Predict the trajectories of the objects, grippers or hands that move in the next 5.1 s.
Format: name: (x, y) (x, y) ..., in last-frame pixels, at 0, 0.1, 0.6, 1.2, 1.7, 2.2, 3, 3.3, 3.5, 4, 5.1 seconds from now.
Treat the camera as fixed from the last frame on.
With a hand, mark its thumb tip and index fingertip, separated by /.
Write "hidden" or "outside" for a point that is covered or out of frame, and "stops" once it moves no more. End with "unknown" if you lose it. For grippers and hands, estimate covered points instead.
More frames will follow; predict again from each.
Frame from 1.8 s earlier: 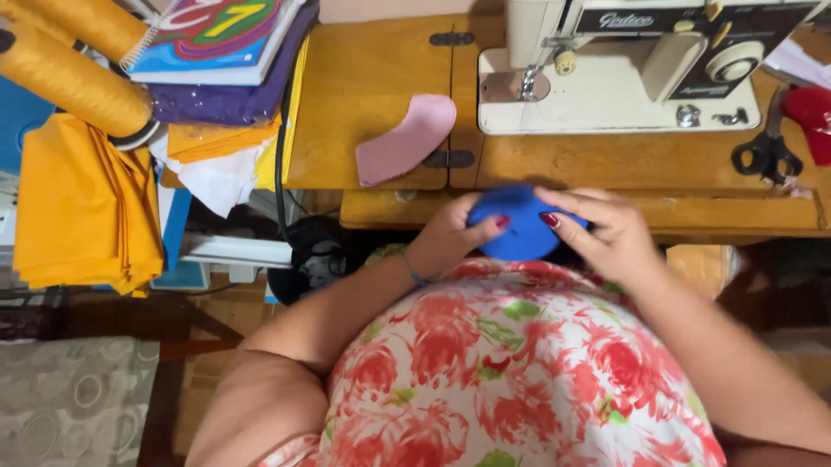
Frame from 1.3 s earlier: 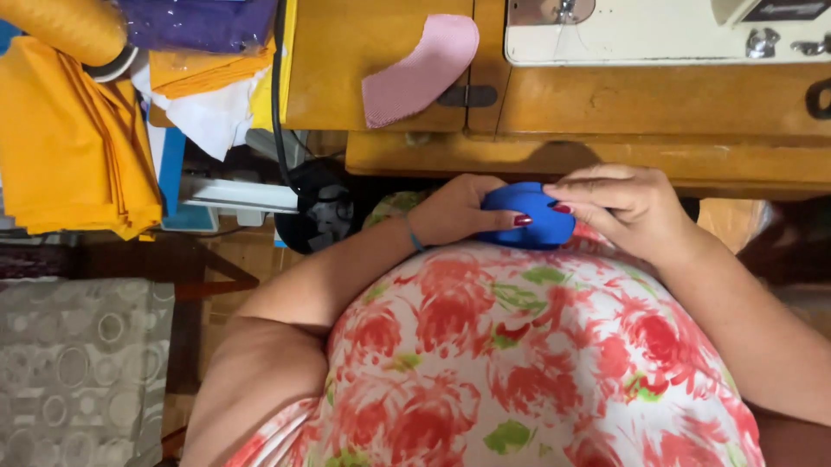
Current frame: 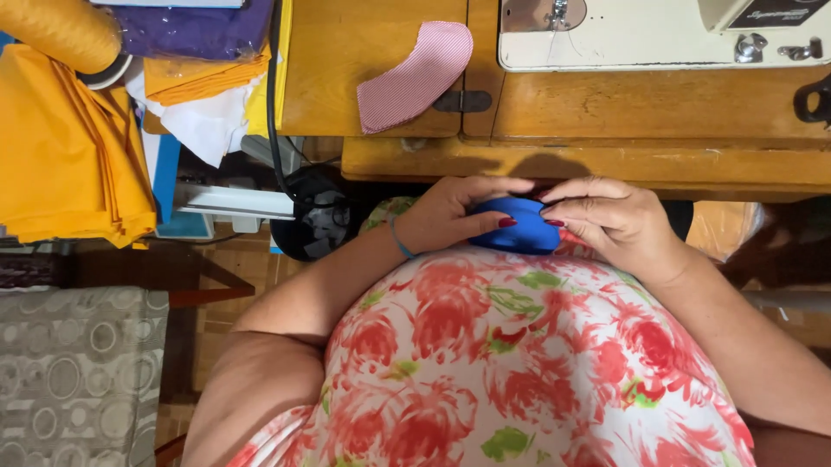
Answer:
blue ribbon roll: (514, 224) (511, 223) (531, 223) (586, 208) (600, 197) (582, 205) (560, 208) (563, 208) (563, 211) (560, 209) outside
left hand: (510, 217)/(528, 188) (508, 216)/(529, 189) (521, 210)/(545, 199) (590, 195)/(606, 185) (603, 192)/(617, 180) (583, 193)/(599, 188) (563, 199)/(580, 197) (571, 201)/(586, 195) (569, 204)/(586, 194) (557, 208)/(565, 169) (560, 152)/(580, 134)
right hand: (555, 217)/(544, 216) (553, 222)/(541, 216) (614, 229)/(601, 222) outside outside outside (609, 188)/(602, 190) (605, 188)/(602, 192) (606, 191)/(600, 192) (601, 193)/(591, 196) outside

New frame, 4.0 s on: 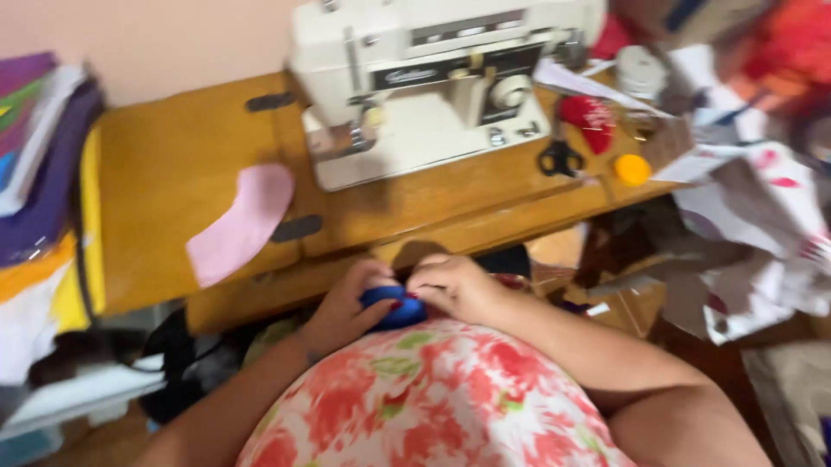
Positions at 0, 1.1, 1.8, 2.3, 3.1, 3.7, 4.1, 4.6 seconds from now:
blue ribbon roll: (392, 306) (795, 174) outside outside outside hidden hidden hidden
handwritten paper note: outside outside outside outside (328, 234) (323, 234) (309, 224) (277, 214)
left hand: (395, 302)/(390, 268) (383, 253)/(394, 234) (380, 256)/(395, 242) (392, 260)/(410, 242) (331, 242)/(319, 209) (316, 236)/(310, 211) (294, 221)/(280, 197) (249, 198)/(219, 176)
right hand: (411, 288)/(406, 292) (794, 208)/(798, 209) outside outside outside unknown

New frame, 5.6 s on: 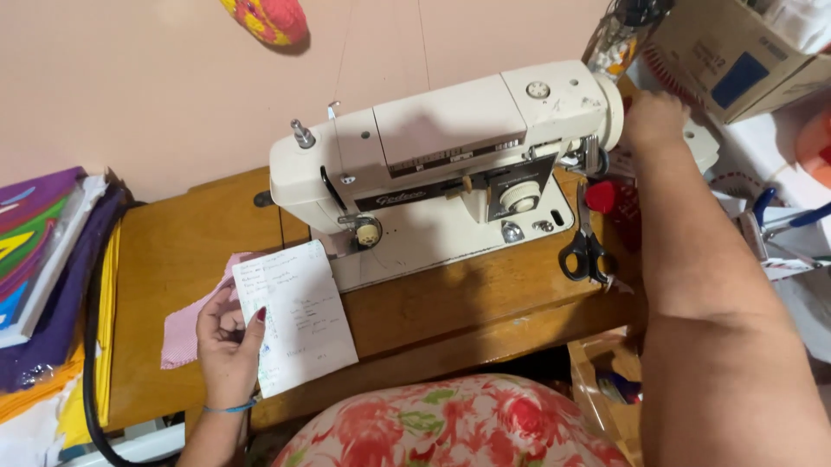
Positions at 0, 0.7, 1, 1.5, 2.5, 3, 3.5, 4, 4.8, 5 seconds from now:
red ribbon roll: hidden (669, 88) (723, 155) (759, 227) (783, 352) outside outside hidden hidden hidden
handwritten paper note: (295, 317) (301, 313) (304, 312) (302, 304) (295, 308) (294, 310) (292, 312) (299, 300) (204, 332) (223, 317)
pink checked fabric piece: (192, 324) (192, 324) (192, 324) (192, 324) (192, 324) (192, 324) (192, 324) (192, 324) (192, 324) (212, 305)
left hand: (259, 317)/(228, 292) (263, 314)/(233, 289) (267, 314)/(238, 289) (269, 309)/(239, 290) (267, 312)/(239, 293) (264, 312)/(235, 295) (259, 313)/(231, 291) (236, 302)/(201, 281) (135, 358)/(110, 338) (161, 335)/(128, 315)
right hand: (620, 135)/(635, 113) (676, 108)/(696, 90) (731, 174)/(769, 169) (777, 236)/(777, 218) (807, 334)/(780, 320) outside unknown

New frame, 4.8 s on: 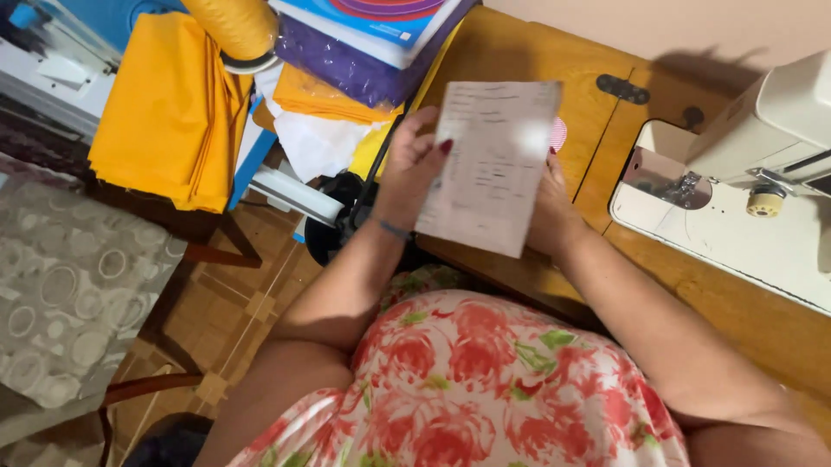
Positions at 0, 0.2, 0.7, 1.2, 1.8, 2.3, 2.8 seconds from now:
handwritten paper note: (490, 166) (512, 165) (583, 213) (627, 176) (589, 205) stops
pink checked fabric piece: (557, 134) (542, 133) (514, 133) (558, 247) outside outside outside
left hand: (445, 147)/(430, 115) (472, 144)/(454, 107) (504, 143)/(484, 100) (608, 232)/(589, 211) (570, 252)/(586, 206) stops
right hand: (493, 203)/(492, 165) (561, 192)/(555, 173) (615, 229)/(627, 201) (615, 284)/(614, 246) outside outside outside

